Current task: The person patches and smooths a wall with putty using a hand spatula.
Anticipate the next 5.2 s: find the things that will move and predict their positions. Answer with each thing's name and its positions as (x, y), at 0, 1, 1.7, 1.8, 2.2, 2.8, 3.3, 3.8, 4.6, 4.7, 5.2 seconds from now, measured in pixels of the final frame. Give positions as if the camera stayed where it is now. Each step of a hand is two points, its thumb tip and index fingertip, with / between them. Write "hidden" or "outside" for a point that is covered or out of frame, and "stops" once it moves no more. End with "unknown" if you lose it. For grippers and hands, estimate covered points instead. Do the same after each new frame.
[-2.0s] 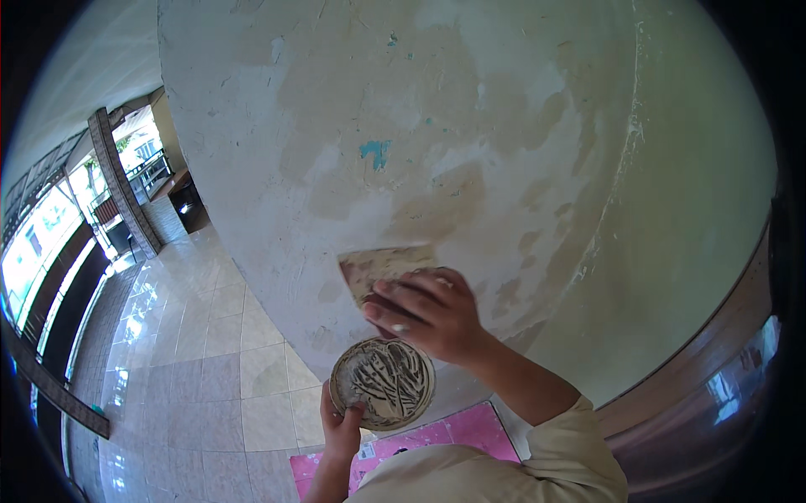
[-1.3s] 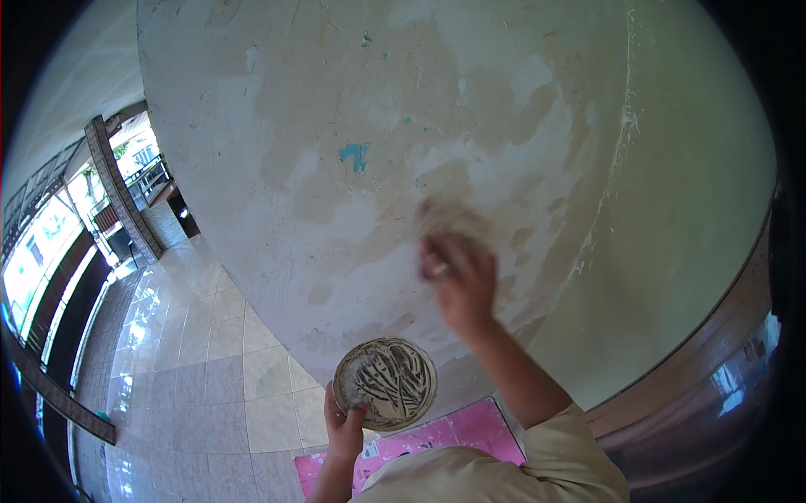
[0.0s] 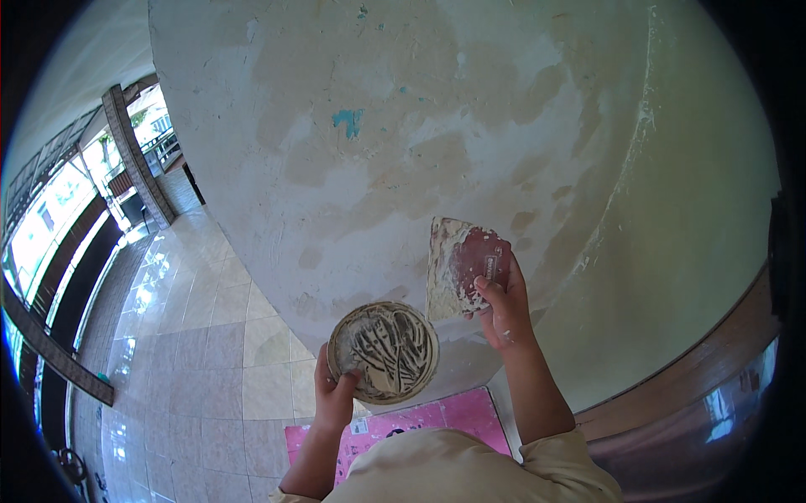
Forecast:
round putty-smeared lid: (383, 352) (419, 346) (379, 352) (381, 351) (378, 351) (380, 351) (384, 350) (380, 345) (382, 347) (381, 347) (376, 344)
red plastic putty spatula: (467, 267) (484, 340) (474, 222) (478, 187) (510, 133) (501, 119) (520, 126) (470, 315) (416, 344) (426, 311) (477, 150)
left hand: (356, 373)/(345, 340) (393, 379)/(370, 348) (360, 378)/(342, 349) stops
right hand: (487, 270)/(489, 243) (508, 347)/(503, 339) (492, 238)/(503, 221) (496, 198)/(503, 183) (526, 133)/(525, 127) (521, 124)/(521, 118) (543, 133)/(543, 131) (487, 321)/(492, 304) (444, 336)/(447, 322) (446, 323)/(452, 310) (508, 149)/(510, 141)

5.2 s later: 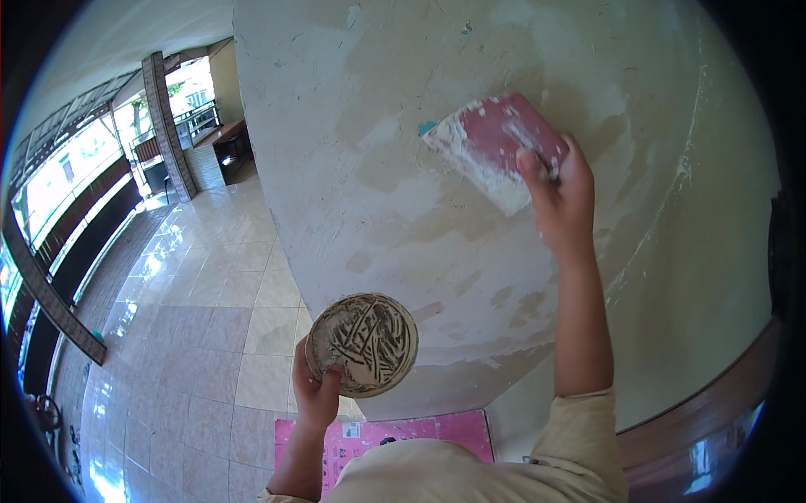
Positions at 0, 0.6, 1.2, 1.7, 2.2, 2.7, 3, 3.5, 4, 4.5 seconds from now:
red plastic putty spatula: (496, 147) (504, 101) (463, 162) (457, 191) (439, 222) (455, 195) (427, 217) (466, 201) (499, 165) (495, 286)
right hand: (529, 148)/(533, 143) (539, 98)/(544, 96) (469, 209)/(451, 195) (462, 226)/(443, 217) (446, 247)/(432, 236) (447, 227)/(438, 213) (445, 242)/(420, 228) (467, 233)/(448, 209) (475, 213)/(464, 182) (491, 313)/(500, 302)

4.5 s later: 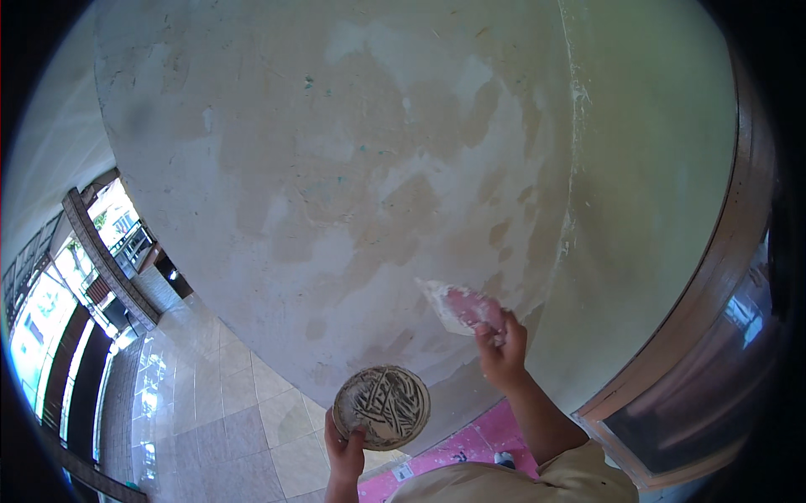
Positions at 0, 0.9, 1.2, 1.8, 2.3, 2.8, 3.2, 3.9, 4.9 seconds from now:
red plastic putty spatula: (465, 309) (474, 427) (490, 394) (478, 382) (443, 419) (432, 391) (422, 392) (397, 162) (403, 237)
left hand: (362, 429)/(348, 404) (373, 446)/(340, 420) (380, 444)/(345, 419) (370, 444)/(335, 421) (361, 441)/(333, 430) (368, 440)/(342, 424) (359, 439)/(337, 414) (357, 435)/(339, 412) (355, 428)/(339, 404)
right hand: (471, 332)/(475, 320) (486, 430)/(489, 410) (497, 404)/(498, 390) (488, 393)/(485, 381) (464, 428)/(450, 424) (443, 403)/(431, 396) (432, 401)/(423, 408) (418, 155)/(429, 134) (417, 269)/(399, 261)

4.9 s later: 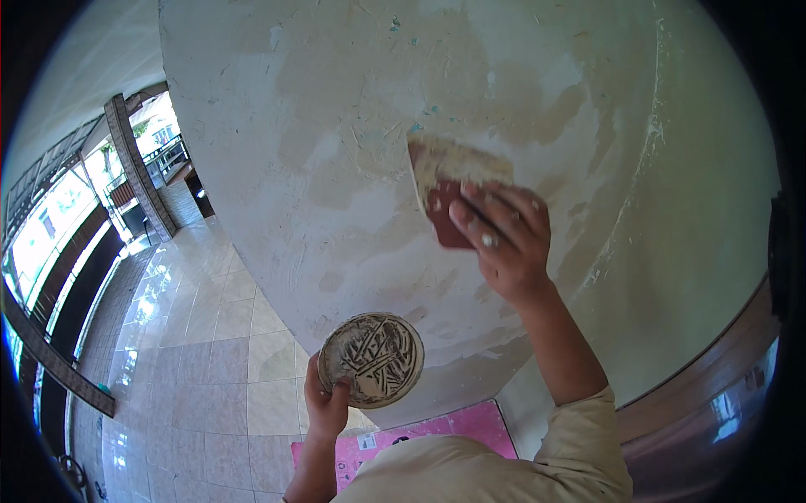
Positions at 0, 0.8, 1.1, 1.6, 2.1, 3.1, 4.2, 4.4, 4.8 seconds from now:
round putty-smeared lid: (370, 360) (372, 361) (373, 362) (372, 363) (379, 353) (380, 348) (381, 358) stops
red plastic putty spatula: (456, 189) (440, 160) (443, 220) (458, 277) (470, 353) (476, 347) (496, 92) (460, 121) (489, 110)
left hand: (343, 379)/(335, 350) (346, 378)/(339, 351) (347, 379)/(340, 351) (344, 383)/(335, 354) (352, 378)/(336, 347) (357, 380)/(335, 348) (361, 384)/(343, 358) (358, 377)/(343, 349) (357, 374)/(345, 346)
right hand: (459, 226)/(446, 210) (444, 210)/(424, 195) (446, 251)/(429, 242) (461, 303)/(452, 296) (494, 351)/(496, 337) (493, 357)/(500, 344) (478, 99)/(516, 55) (464, 115)/(506, 69) (484, 104)/(528, 71)

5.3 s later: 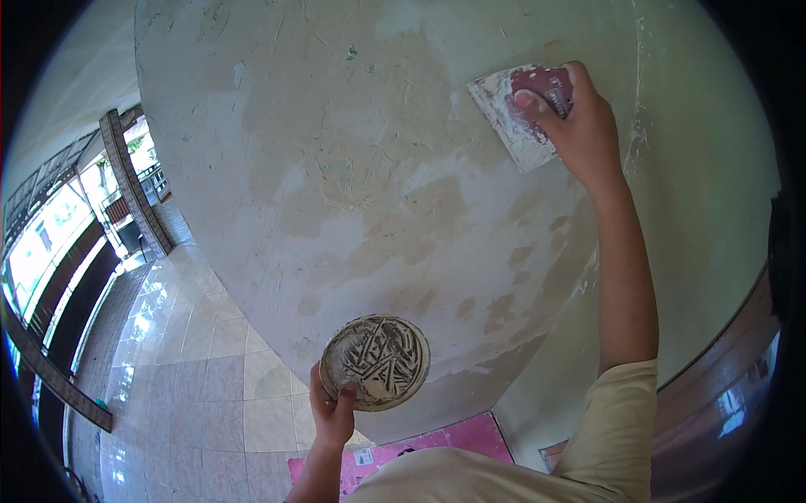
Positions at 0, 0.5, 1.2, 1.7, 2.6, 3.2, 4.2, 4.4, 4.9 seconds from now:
round putty-smeared lid: (374, 362) (371, 357) (376, 353) (376, 352) (419, 353) (410, 356) stops
red plastic putty spatula: (523, 111) (476, 349) (459, 378) (445, 379) (456, 388) (482, 370) (461, 396) (455, 391) (461, 367)
left hand: (351, 386)/(337, 358) (355, 389)/(328, 364) (358, 391)/(323, 366) (359, 392)/(325, 367) (398, 396)/(376, 364) (396, 395)/(363, 374) (396, 404)/(376, 393) (394, 401)/(380, 389) (395, 397)/(381, 379)
right hand: (512, 98)/(549, 79) (500, 349)/(503, 326) (478, 399)/(462, 396) (452, 408)/(441, 407) (471, 411)/(454, 409) (486, 389)/(491, 376) (471, 420)/(461, 408) (465, 412)/(455, 399) (463, 390)/(458, 376)

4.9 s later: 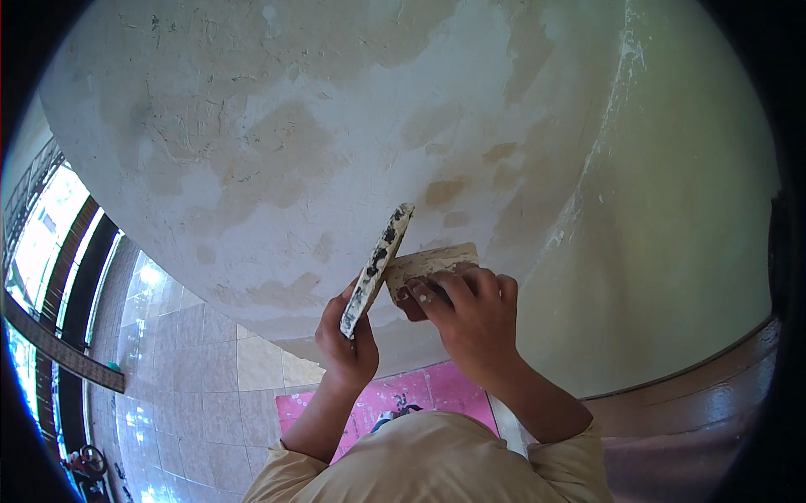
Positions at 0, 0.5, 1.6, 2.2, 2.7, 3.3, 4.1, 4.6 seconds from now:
round putty-smeared lid: (378, 269) (380, 281) (346, 301) (338, 298) (340, 291) (351, 285) (319, 306) (318, 306)
red plastic putty spatula: (429, 279) (446, 256) (445, 151) (500, 196) (415, 314) (392, 315) (394, 161) (388, 143)
left hand: (358, 310)/(342, 288) (362, 318)/(347, 291) (320, 326)/(310, 298) (314, 322)/(304, 294) (318, 327)/(293, 302) (329, 324)/(308, 298) (298, 335)/(282, 306) (294, 333)/(280, 305)
right hand: (432, 306)/(425, 288) (465, 280)/(453, 261) (463, 151)/(475, 146) (517, 200)/(527, 187) (428, 304)/(438, 291) (408, 298)/(415, 290) (406, 205)/(384, 180) (391, 197)/(366, 170)

